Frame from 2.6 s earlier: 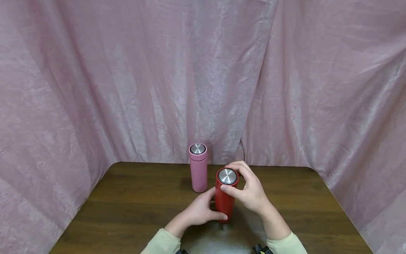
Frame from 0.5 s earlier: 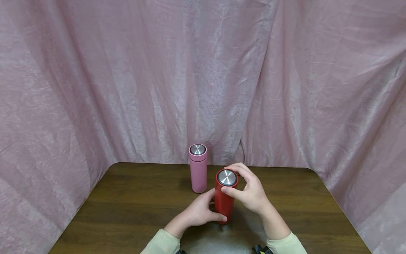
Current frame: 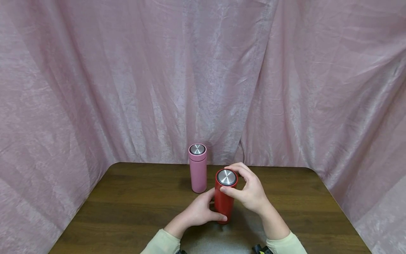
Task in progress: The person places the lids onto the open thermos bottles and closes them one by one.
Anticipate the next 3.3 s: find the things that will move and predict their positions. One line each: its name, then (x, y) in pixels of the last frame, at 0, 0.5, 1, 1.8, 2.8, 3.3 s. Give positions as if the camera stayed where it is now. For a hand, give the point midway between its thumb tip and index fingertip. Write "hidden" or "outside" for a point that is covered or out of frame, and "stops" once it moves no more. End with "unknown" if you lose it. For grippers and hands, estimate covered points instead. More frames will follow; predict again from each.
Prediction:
red thermos bottle: (224, 202) (223, 203) (223, 203) (226, 200) (241, 184) (244, 181)
red thermos lid with silver top: (226, 179) (226, 179) (226, 179) (229, 176) (245, 161) (248, 157)
left hand: (225, 206) (225, 206) (226, 206) (227, 203) (241, 188) (244, 184)
right hand: (221, 179) (220, 179) (220, 179) (223, 176) (240, 161) (243, 157)

